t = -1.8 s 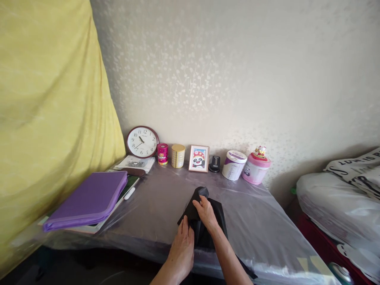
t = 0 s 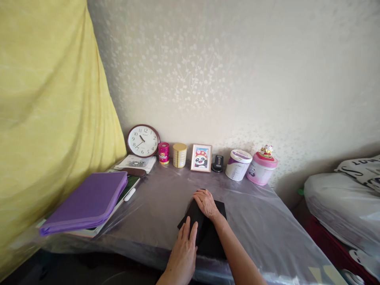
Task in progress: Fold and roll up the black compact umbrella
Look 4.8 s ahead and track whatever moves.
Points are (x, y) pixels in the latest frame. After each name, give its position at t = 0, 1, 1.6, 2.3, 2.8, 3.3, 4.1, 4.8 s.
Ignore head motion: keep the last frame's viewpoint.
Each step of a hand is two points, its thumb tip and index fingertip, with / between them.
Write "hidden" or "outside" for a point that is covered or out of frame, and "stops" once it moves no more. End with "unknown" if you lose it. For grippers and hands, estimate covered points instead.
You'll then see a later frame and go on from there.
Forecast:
left hand: (189, 247)/(197, 224) (186, 257)/(189, 221) (185, 258)/(190, 229) (188, 250)/(186, 229) (189, 247)/(193, 233) (192, 244)/(198, 224) (189, 245)/(192, 220) (184, 254)/(191, 220)
right hand: (195, 196)/(191, 198) (222, 218)/(221, 220) (195, 204)/(196, 199) (189, 207)/(186, 209) (188, 208)/(185, 210) (188, 209)/(183, 208) (201, 191)/(198, 189) (218, 216)/(217, 218)

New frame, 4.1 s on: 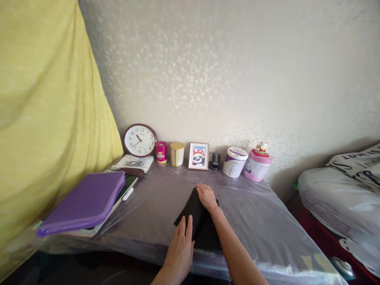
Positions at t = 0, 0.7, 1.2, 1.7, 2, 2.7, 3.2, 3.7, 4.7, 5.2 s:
black compact umbrella: (197, 217) (198, 217) (197, 217) (196, 216) (196, 217) (195, 215) (194, 215) (195, 215) (208, 216) (196, 214)
left hand: (188, 241)/(191, 217) (183, 250)/(190, 217) (182, 254)/(189, 219) (181, 252)/(187, 226) (183, 246)/(184, 224) (185, 244)/(195, 222) (179, 249)/(189, 218) (178, 248)/(187, 215) (182, 239)/(186, 209) (181, 237)/(178, 213)
right hand: (199, 188)/(196, 187) (215, 212)/(214, 214) (200, 202)/(202, 197) (190, 202)/(193, 196) (187, 204)/(185, 203) (191, 209)/(186, 208) (191, 198)/(186, 198) (204, 193)/(200, 190) unknown

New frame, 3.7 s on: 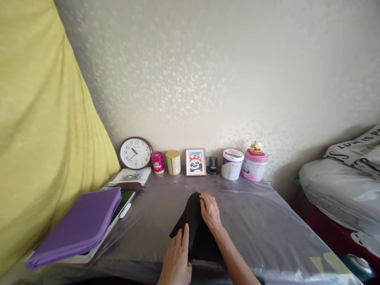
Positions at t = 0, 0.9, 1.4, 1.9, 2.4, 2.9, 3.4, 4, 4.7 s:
black compact umbrella: (195, 224) (205, 224) (195, 223) (198, 225) (199, 227) (198, 227) stops
left hand: (180, 262)/(187, 225) (178, 253)/(183, 220) (180, 251)/(177, 224) (185, 253)/(182, 222) (185, 254)/(183, 223) (185, 257)/(181, 224) (182, 257)/(179, 235) (187, 251)/(191, 227) (186, 252)/(186, 227)

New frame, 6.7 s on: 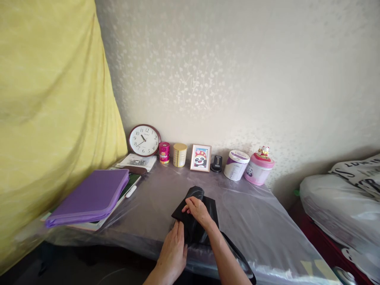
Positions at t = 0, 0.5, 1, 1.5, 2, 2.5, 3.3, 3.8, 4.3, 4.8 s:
left hand: (179, 246)/(182, 222) (190, 232)/(192, 217) (187, 237)/(187, 215) (187, 236)/(187, 215) (188, 235)/(187, 214) (188, 236)/(186, 214) (182, 245)/(185, 216) (180, 243)/(184, 210) (179, 241)/(182, 216) (178, 241)/(181, 217)
right hand: (187, 200)/(184, 204) (184, 204)/(180, 210) (188, 201)/(184, 202) (204, 188)/(201, 187) (216, 204)/(212, 208) (208, 203)/(207, 205) (192, 196)/(193, 192) (186, 199)/(186, 196) (185, 206)/(181, 204) (194, 194)/(190, 190)

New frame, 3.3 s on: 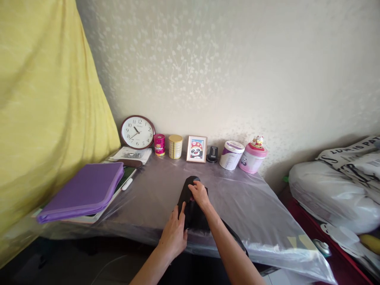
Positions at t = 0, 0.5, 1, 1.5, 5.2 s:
black compact umbrella: (192, 203) (191, 204) (192, 204) (190, 204) (203, 206)
left hand: (181, 230)/(183, 204) (179, 228)/(182, 199) (178, 227)/(181, 205) (178, 227)/(179, 206) (202, 253)/(189, 226)
right hand: (189, 185)/(190, 182) (184, 189)/(184, 186) (183, 195)/(178, 193) (191, 184)/(188, 180) (210, 197)/(213, 190)

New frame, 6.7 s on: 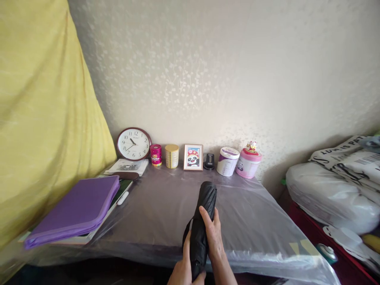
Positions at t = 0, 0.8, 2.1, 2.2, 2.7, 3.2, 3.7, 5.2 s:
black compact umbrella: (202, 224) (202, 226) (200, 217) (199, 216) (192, 215) stops
left hand: (204, 272)/(189, 233) (207, 275)/(198, 240) (194, 247)/(184, 217) (192, 241)/(186, 214) (183, 237)/(189, 214) (184, 237)/(191, 219) (180, 243)/(183, 218) (172, 247)/(178, 219)
right hand: (203, 208)/(205, 203) (205, 208)/(201, 207) (198, 210)/(200, 207) (197, 209)/(200, 206) (196, 212)/(194, 208) (197, 216)/(197, 218) (197, 204)/(195, 203) (228, 220)/(224, 217)

